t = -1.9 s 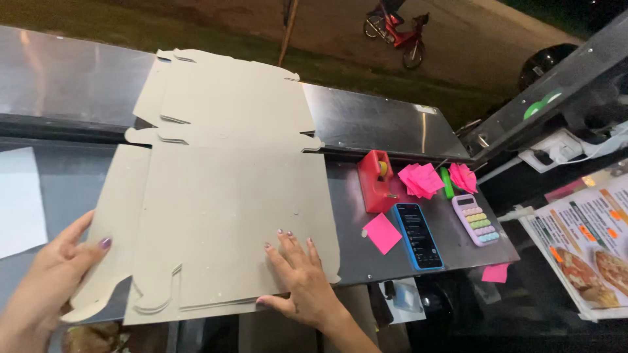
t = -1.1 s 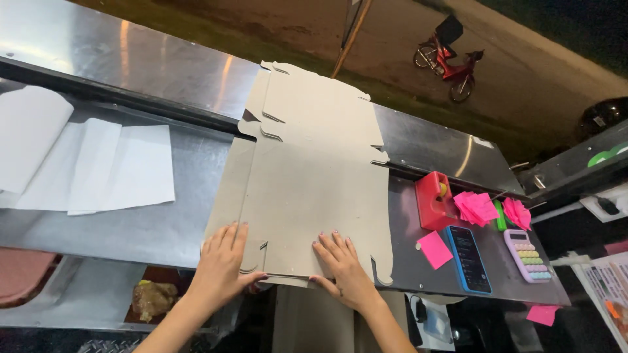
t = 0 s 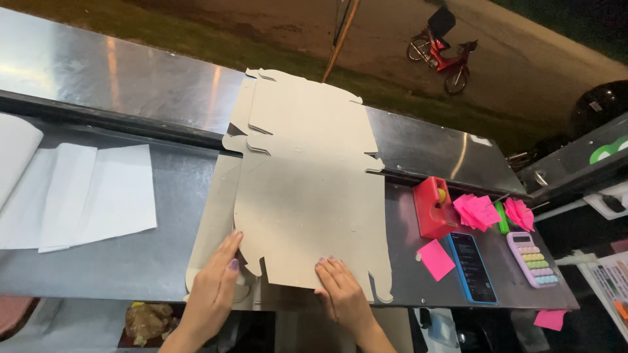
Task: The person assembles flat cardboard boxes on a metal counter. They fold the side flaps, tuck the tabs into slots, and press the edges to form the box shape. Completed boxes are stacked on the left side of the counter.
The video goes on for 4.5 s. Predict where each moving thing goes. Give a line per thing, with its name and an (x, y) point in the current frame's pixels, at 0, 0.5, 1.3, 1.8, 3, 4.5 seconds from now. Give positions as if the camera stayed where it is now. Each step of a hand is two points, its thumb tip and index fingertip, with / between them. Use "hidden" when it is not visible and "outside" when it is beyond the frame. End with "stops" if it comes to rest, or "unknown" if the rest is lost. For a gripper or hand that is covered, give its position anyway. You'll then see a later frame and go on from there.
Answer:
flat die-cut cardboard pizza box blank: (310, 175) (311, 176) (305, 172) (306, 173) (302, 209) (303, 192)
left hand: (235, 262)/(242, 234) (224, 267)/(232, 255) (283, 253)/(270, 242) (288, 258)/(284, 225) (237, 277)/(253, 250) (242, 203)/(227, 205)
right hand: (316, 290)/(317, 267) (343, 281)/(328, 266) (314, 257)/(327, 237) (328, 250)/(336, 224) (464, 303)/(441, 290) (244, 224)/(272, 185)

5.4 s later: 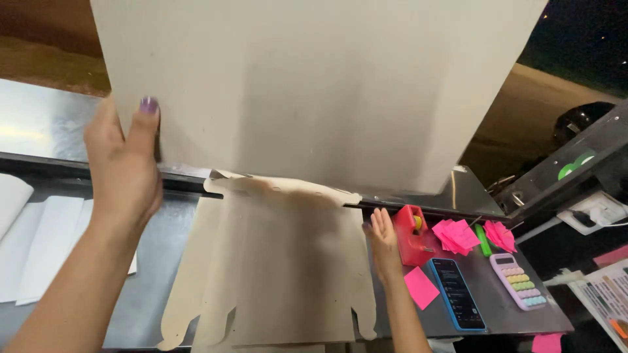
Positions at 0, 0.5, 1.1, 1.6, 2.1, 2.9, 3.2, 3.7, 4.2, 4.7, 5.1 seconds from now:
flat die-cut cardboard pizza box blank: (309, 98) (357, 102) (288, 207) (289, 205) (290, 207) (291, 205) (290, 206) (288, 194) (286, 221) (278, 266) (282, 227)
left hand: (149, 100)/(159, 87) (243, 75)/(242, 79) (290, 348)/(290, 315) (250, 314)/(259, 301) (279, 280)/(278, 250) (196, 253)/(216, 233) (234, 242)/(246, 220) (230, 216)/(245, 196) (188, 271)/(223, 255) (211, 326)/(223, 298) (231, 253)/(210, 247)
right hand: (368, 225)/(384, 210) (446, 209)/(470, 218) (282, 298)/(276, 286) (321, 314)/(307, 304) (279, 281)/(285, 250) (364, 307)/(364, 314) (407, 319)/(405, 301) (355, 220)/(346, 205) (372, 261)/(359, 247) (351, 321)/(338, 293) (337, 251)/(364, 244)

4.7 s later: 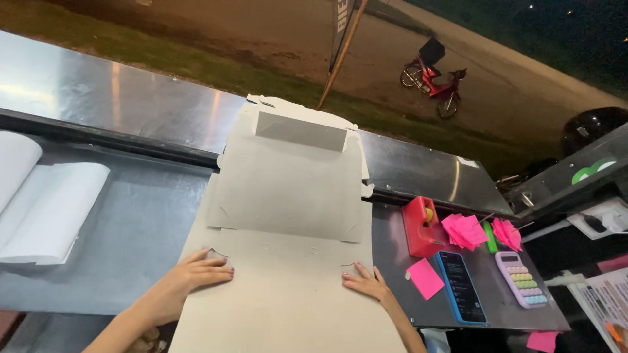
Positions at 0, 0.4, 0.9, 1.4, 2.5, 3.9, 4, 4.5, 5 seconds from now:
flat die-cut cardboard pizza box blank: (287, 250) (293, 211) (292, 211) (286, 211) (366, 186) (334, 212) (335, 210) (339, 215) (281, 197)
left hand: (220, 304)/(232, 278) (241, 233)/(220, 226) (232, 227)/(217, 236) (224, 225)/(215, 233) (263, 240)/(256, 227) (261, 220)/(257, 196) (251, 216)/(245, 193) (261, 245)/(258, 222) (193, 230)/(213, 216)
right hand: (356, 310)/(344, 281) (347, 239)/(374, 234) (247, 242)/(268, 214) (325, 244)/(342, 225) (307, 234)/(294, 221) (279, 235)/(288, 213) (302, 237)/(311, 216) (402, 297)/(387, 255) (370, 273)/(357, 251)

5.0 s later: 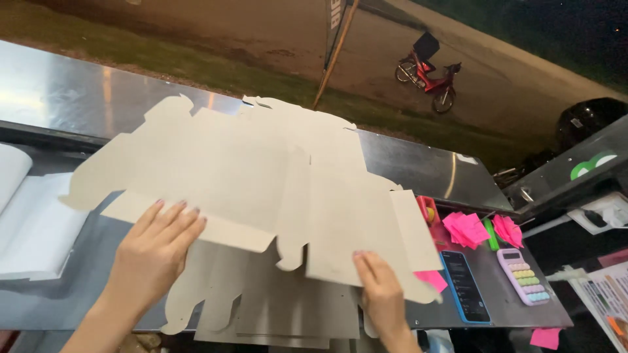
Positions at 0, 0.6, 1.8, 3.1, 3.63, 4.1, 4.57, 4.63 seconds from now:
flat die-cut cardboard pizza box blank: (280, 201) (244, 213) (245, 215) (249, 215) (236, 212) (236, 210) stops
left hand: (190, 239)/(210, 224) (281, 269)/(282, 270) (246, 318)/(252, 261) (255, 275)/(252, 247) (288, 298)/(297, 275) (350, 311)/(356, 288) (344, 305)/(338, 289) (347, 308)/(351, 286)
right hand: (372, 274)/(359, 253) (317, 272)/(319, 269) (316, 289)/(298, 277) (334, 293)/(313, 279) (375, 303)/(378, 289) (369, 301)/(375, 290) (348, 309)/(350, 290) (351, 305)/(367, 285)

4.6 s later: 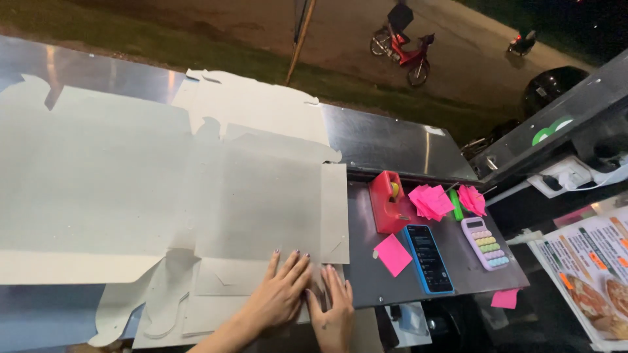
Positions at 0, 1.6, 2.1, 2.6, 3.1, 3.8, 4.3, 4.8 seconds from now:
flat die-cut cardboard pizza box blank: (182, 196) (239, 194) (239, 195) (239, 194) (234, 192) (230, 190) stops
left hand: (307, 295)/(312, 272) (124, 236)/(125, 202) (125, 329)/(112, 301) (154, 310)/(145, 317) (83, 278)/(89, 289) (230, 317)/(247, 292) (229, 324)/(252, 298) (223, 315)/(252, 296)

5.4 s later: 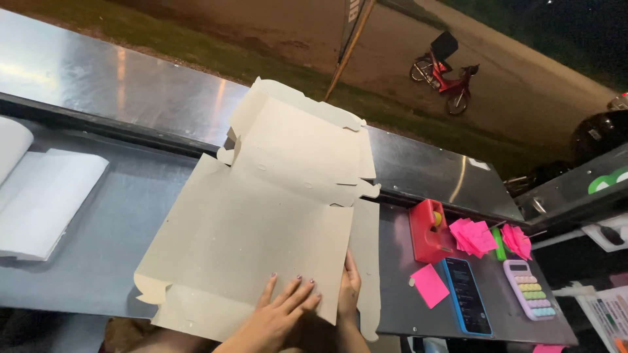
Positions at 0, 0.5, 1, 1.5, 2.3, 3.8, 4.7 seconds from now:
flat die-cut cardboard pizza box blank: (275, 204) (274, 205) (272, 203) (275, 202) (287, 198) (299, 218) (308, 195)
left hand: (310, 352)/(319, 297) (292, 338)/(290, 337) (279, 321)/(276, 322) (288, 323)/(285, 314) (219, 196)/(214, 182) (262, 140)/(245, 141) (276, 143)/(282, 123)
right hand: (340, 262)/(341, 245) (284, 244)/(311, 221) (294, 205)/(320, 191) (296, 280)/(312, 247) (341, 200)/(345, 197) (360, 184)/(372, 177) (336, 141)/(369, 135)

